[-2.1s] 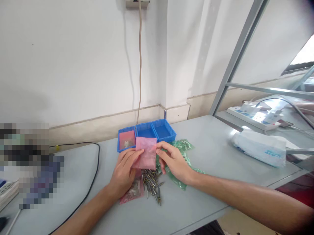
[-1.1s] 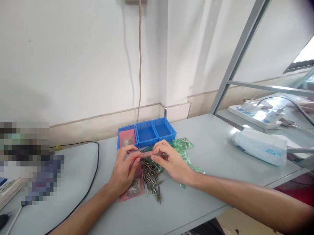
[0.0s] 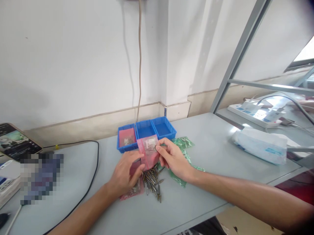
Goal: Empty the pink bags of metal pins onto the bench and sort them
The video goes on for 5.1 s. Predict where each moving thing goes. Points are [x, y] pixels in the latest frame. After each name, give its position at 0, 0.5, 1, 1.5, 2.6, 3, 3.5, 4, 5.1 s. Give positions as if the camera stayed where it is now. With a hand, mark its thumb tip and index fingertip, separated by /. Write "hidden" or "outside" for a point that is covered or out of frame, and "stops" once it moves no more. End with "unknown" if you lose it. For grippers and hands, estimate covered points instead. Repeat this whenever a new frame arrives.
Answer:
pink plastic bag of small parts: [148, 151] [146, 151] [130, 142] [128, 137] stops
pink plastic bag of metal pins: [133, 187] [133, 187] [133, 187] [133, 187] [133, 187] [133, 187] [133, 187] [129, 183] [127, 173]
left hand: [141, 165]/[143, 156] [141, 164]/[143, 150] [127, 146]/[128, 140] [126, 143]/[125, 135] [129, 144]/[127, 135] [132, 147]/[127, 136] [132, 148]/[128, 135] [132, 148]/[127, 136] [136, 148]/[123, 132]
right hand: [155, 145]/[157, 149] [154, 150]/[154, 149] [153, 152]/[153, 147] [153, 153]/[151, 151] [152, 155]/[150, 151] [150, 167]/[145, 167] [148, 192]/[147, 185] [149, 206]/[141, 190] [149, 177]/[137, 174]

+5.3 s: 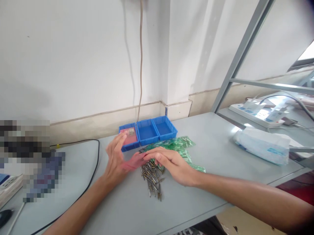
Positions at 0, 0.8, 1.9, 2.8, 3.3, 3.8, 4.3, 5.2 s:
pink plastic bag of metal pins: [133, 162] [146, 152] [146, 147] [148, 156] [143, 148] [146, 151] [147, 146] [149, 153]
left hand: [137, 152]/[123, 136] [143, 161]/[147, 154] [135, 159]/[146, 150] [134, 156]/[142, 152] [136, 153]/[139, 152] [138, 155]/[140, 157] [140, 163]/[148, 154] [138, 155]/[142, 153]
right hand: [156, 154]/[143, 161] [154, 149]/[156, 154] [158, 145]/[157, 148] [155, 147]/[160, 156] [157, 147]/[154, 152] [157, 149]/[151, 146] [156, 145]/[156, 147] [158, 145]/[152, 149]

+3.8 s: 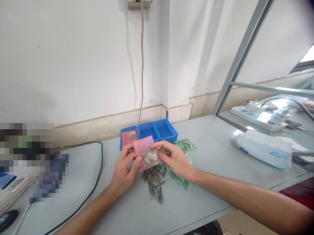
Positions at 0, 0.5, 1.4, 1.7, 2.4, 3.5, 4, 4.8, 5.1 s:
pink plastic bag of metal pins: [147, 153] [148, 149] [150, 156] [149, 154] [154, 155] [145, 157] [144, 158] [145, 143] [130, 138]
left hand: [139, 157]/[141, 160] [141, 165]/[149, 156] [139, 158]/[143, 155] [140, 160]/[144, 158] [144, 169]/[149, 167] [138, 159]/[143, 156] [136, 156]/[139, 154] [140, 157]/[143, 149] [130, 147]/[128, 141]
right hand: [158, 152]/[152, 149] [157, 147]/[157, 150] [158, 148]/[153, 152] [157, 149]/[153, 151] [159, 145]/[160, 150] [156, 150]/[159, 163] [154, 155]/[147, 163] [157, 148]/[152, 142] [157, 149]/[153, 144]

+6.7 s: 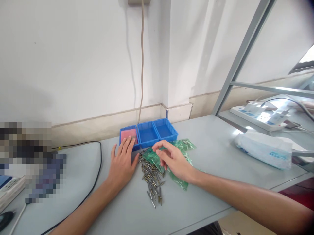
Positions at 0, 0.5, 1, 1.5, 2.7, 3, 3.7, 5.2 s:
left hand: [138, 153]/[136, 139] [136, 152]/[136, 139] [133, 151]/[137, 140] [137, 155]/[141, 147] [146, 164]/[149, 153] [144, 163]/[150, 156] [147, 166]/[150, 153] [150, 174]/[150, 153]
right hand: [156, 149]/[154, 150] [156, 151]/[154, 152] [156, 154]/[152, 158] [152, 172]/[153, 170] [155, 162]/[151, 154] [158, 158]/[154, 154] [156, 158]/[156, 155] [164, 150]/[155, 148]

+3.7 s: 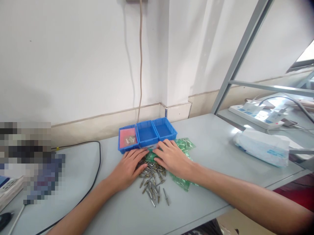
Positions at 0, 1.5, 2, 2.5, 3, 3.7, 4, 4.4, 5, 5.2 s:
left hand: [146, 165]/[149, 152] [149, 174]/[149, 152] [154, 182]/[155, 158] [155, 182]/[154, 159] [153, 180]/[153, 162] [144, 160]/[147, 146] [144, 160]/[147, 145] [143, 160]/[146, 146] [143, 160]/[146, 148] [142, 160]/[146, 149]
right hand: [155, 158]/[155, 154] [164, 150]/[154, 147] [167, 146]/[158, 143] [158, 151]/[157, 152] [155, 162]/[159, 161] [158, 159]/[161, 161] [157, 154]/[158, 158] [161, 148]/[157, 153] [165, 143]/[160, 147] [164, 144]/[160, 148]

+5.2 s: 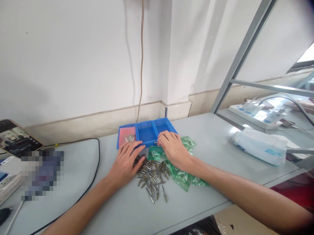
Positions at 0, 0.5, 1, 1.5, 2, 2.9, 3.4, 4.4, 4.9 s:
left hand: [142, 157]/[146, 147] [139, 155]/[144, 147] [138, 152]/[141, 144] [138, 154]/[141, 144] [138, 155]/[142, 144] [140, 156]/[143, 143] [140, 156]/[144, 143] [145, 163]/[151, 158] [146, 163]/[150, 158]
right hand: [164, 142]/[159, 146] [161, 142]/[158, 146] [160, 142]/[157, 146] [161, 141]/[157, 145] [163, 139]/[158, 143] [165, 136]/[161, 140] [164, 138]/[160, 141] [158, 140]/[156, 147] [156, 146]/[158, 148]

